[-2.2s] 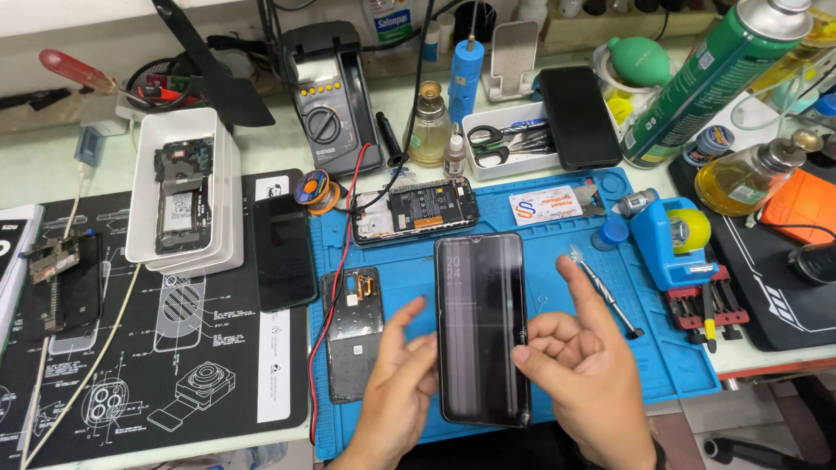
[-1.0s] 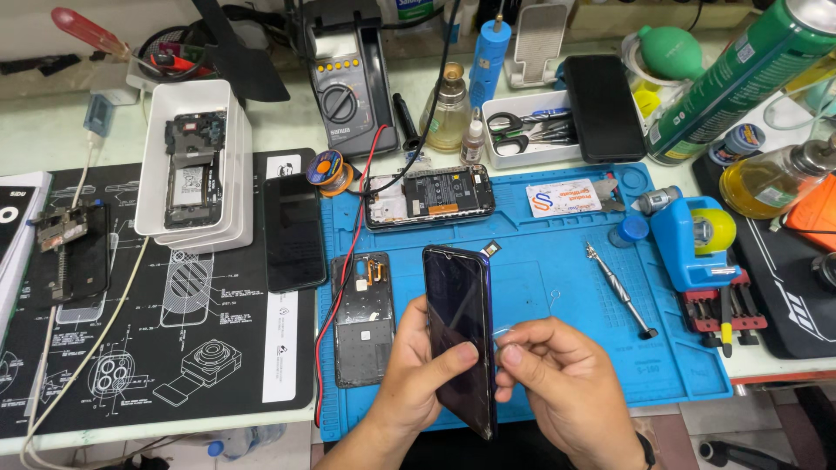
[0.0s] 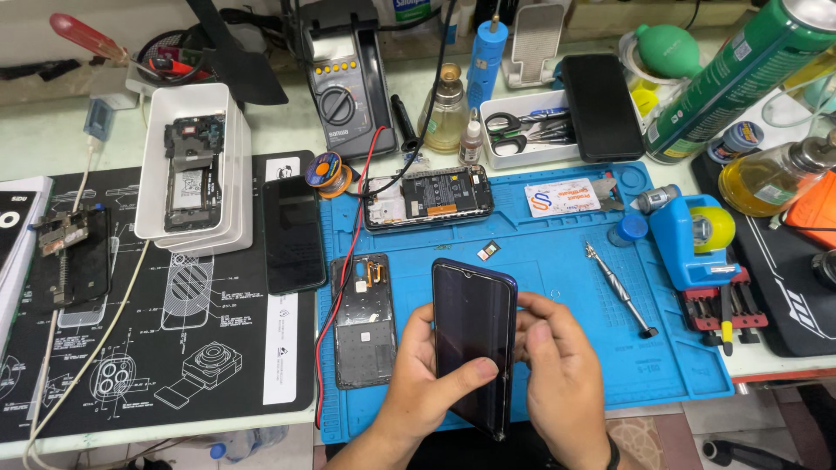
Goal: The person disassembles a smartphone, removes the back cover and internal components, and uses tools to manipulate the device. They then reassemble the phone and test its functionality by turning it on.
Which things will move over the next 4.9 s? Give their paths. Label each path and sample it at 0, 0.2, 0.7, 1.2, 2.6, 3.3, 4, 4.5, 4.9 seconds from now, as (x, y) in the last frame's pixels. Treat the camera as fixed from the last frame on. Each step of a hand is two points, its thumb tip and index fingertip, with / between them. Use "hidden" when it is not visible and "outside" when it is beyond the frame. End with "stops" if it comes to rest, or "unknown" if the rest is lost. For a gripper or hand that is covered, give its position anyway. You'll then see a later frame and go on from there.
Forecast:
Oppo smartphone: (473, 345) (466, 342) (456, 331) (463, 324) (428, 296) (440, 303) (448, 307) (453, 312) (458, 314)
left hand: (485, 361)/(461, 307) (483, 358)/(457, 305) (476, 346)/(445, 300) (476, 334)/(452, 295) (460, 321)/(424, 269) (471, 327)/(434, 269) (487, 342)/(449, 273) (493, 347)/(455, 272) (497, 358)/(459, 274)
right hand: (531, 324)/(519, 297) (543, 351)/(561, 322) (490, 365)/(491, 346) (490, 370)/(488, 336) (497, 361)/(489, 338) (496, 364)/(495, 343) (501, 367)/(499, 347) (502, 371)/(496, 347) (505, 376)/(499, 355)

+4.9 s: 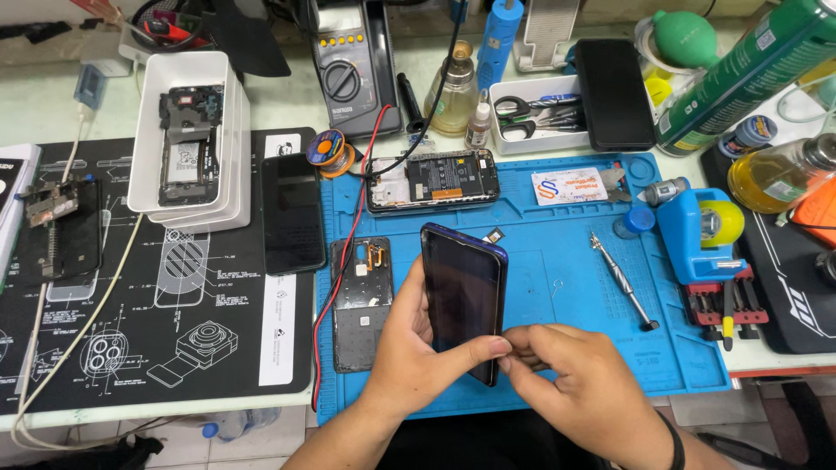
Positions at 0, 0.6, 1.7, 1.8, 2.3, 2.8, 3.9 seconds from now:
Oppo smartphone: (464, 302) (473, 315) (503, 338) (503, 339) (504, 345) (488, 291) (445, 272)
left hand: (504, 348)/(466, 260) (497, 360)/(433, 249) (494, 376)/(483, 288) (494, 379)/(487, 293) (486, 379)/(497, 288) (452, 328)/(379, 255) (504, 295)/(428, 235)
right hand: (509, 365)/(503, 344) (549, 338)/(537, 299) (576, 383)/(550, 354) (580, 383)/(540, 335) (550, 364)/(542, 338) (581, 338)/(563, 271) (534, 360)/(532, 325)

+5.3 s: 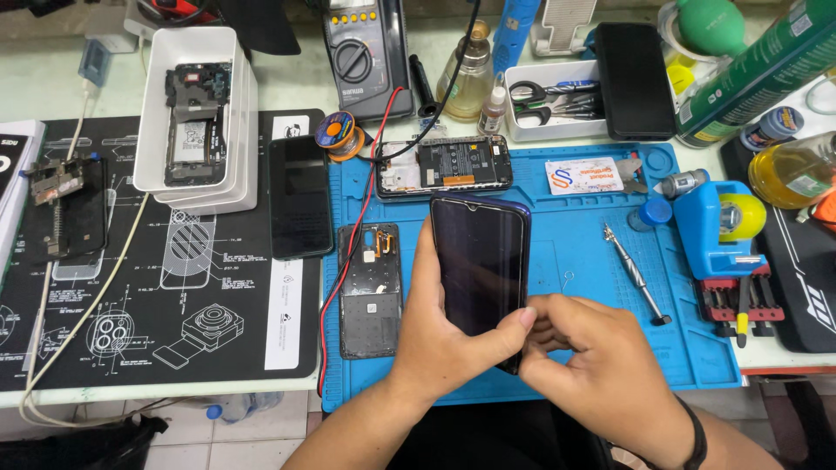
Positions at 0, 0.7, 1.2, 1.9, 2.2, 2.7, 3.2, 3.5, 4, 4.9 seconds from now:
Oppo smartphone: (481, 277) (492, 287) (493, 292) (499, 294) (498, 300) (495, 293) (494, 290) (499, 301) (458, 284) (524, 253)
left hand: (525, 313)/(459, 203) (512, 318)/(448, 209) (517, 359)/(454, 219) (516, 368)/(460, 222) (512, 373)/(459, 227) (506, 356)/(464, 222) (499, 353)/(459, 224) (493, 362)/(468, 234) (495, 321)/(428, 202) (505, 365)/(507, 318)
right hand: (527, 350)/(517, 316) (529, 330)/(527, 315) (531, 327)/(524, 295) (540, 325)/(539, 255) (556, 306)/(550, 247) (552, 274)/(537, 243) (564, 275)/(546, 263) (574, 290)/(540, 274) (520, 322)/(516, 282) (520, 298)/(503, 269)

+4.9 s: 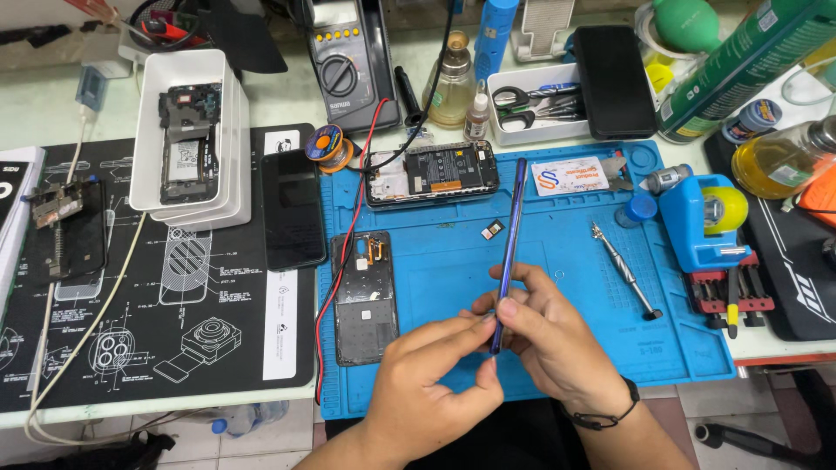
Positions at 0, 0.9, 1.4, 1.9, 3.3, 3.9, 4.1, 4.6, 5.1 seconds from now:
Oppo smartphone: (509, 256) (509, 257) (525, 261) (512, 268) (482, 292) (477, 303) (476, 307) (482, 310) (487, 313)
left hand: (494, 367)/(493, 320) (482, 363)/(477, 332) (484, 372)/(490, 320) (488, 364)/(486, 313) (459, 324)/(446, 257) (449, 325)/(435, 242) (445, 319)/(433, 249) (449, 322)/(437, 256) (452, 323)/(445, 253)
right hand: (508, 300)/(494, 272) (490, 310)/(492, 274) (493, 319)/(513, 267) (493, 330)/(505, 271) (473, 379)/(495, 284) (467, 386)/(498, 288) (467, 389)/(496, 290) (478, 397)/(504, 294) (487, 399)/(503, 298)

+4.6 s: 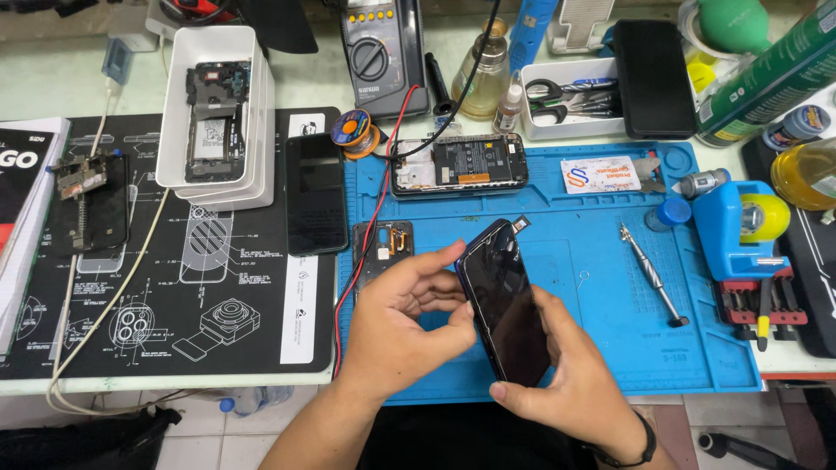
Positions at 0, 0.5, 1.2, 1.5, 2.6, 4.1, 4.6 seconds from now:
Oppo smartphone: (504, 305) (510, 309) (513, 312) (511, 314) (507, 307) (506, 282) (505, 298)
left hand: (472, 315)/(464, 247) (476, 317)/(471, 245) (473, 312)/(470, 250) (470, 311)/(470, 252) (444, 302)/(449, 274) (474, 286)/(451, 224) (513, 352)/(475, 249)
right hand: (495, 392)/(526, 290) (504, 395)/(524, 294) (507, 401)/(527, 297) (507, 403)/(525, 298) (508, 383)/(544, 282) (526, 358)/(526, 267) (529, 365)/(515, 285)

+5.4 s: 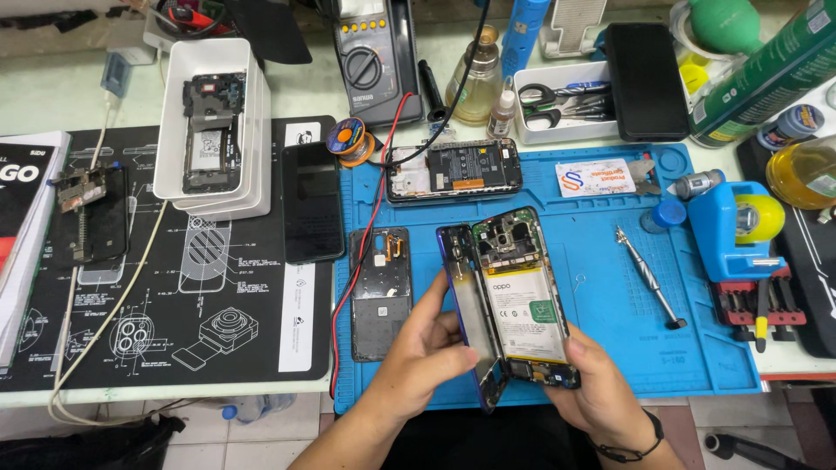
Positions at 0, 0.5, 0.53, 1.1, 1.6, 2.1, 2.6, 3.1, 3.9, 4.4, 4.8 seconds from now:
Oppo smartphone: (525, 299) (536, 302) (538, 302) (551, 303) (550, 291) (541, 276) (535, 275) (528, 275) (527, 290) (537, 308) (540, 314)
blue phone back cover with silver lining: (472, 313) (446, 309) (440, 308) (374, 287) (366, 296) (373, 294) stops
left hand: (471, 355)/(459, 264) (428, 334)/(452, 274) (423, 334)/(445, 276) (370, 305)/(363, 271) (369, 320)/(350, 332) (537, 440)/(526, 399) (562, 381)/(524, 321) (536, 418)/(482, 330) (558, 347)/(507, 255) (573, 380)/(536, 260) (579, 386)/(531, 265)
right hand: (564, 338)/(515, 308) (562, 345)/(522, 313) (564, 344)/(524, 313) (575, 341)/(537, 312) (568, 339)/(547, 303) (544, 323)/(549, 296) (539, 321)/(551, 290) (536, 322)/(544, 290) (550, 346)/(554, 296) (579, 355)/(576, 322) (586, 355)/(586, 331)

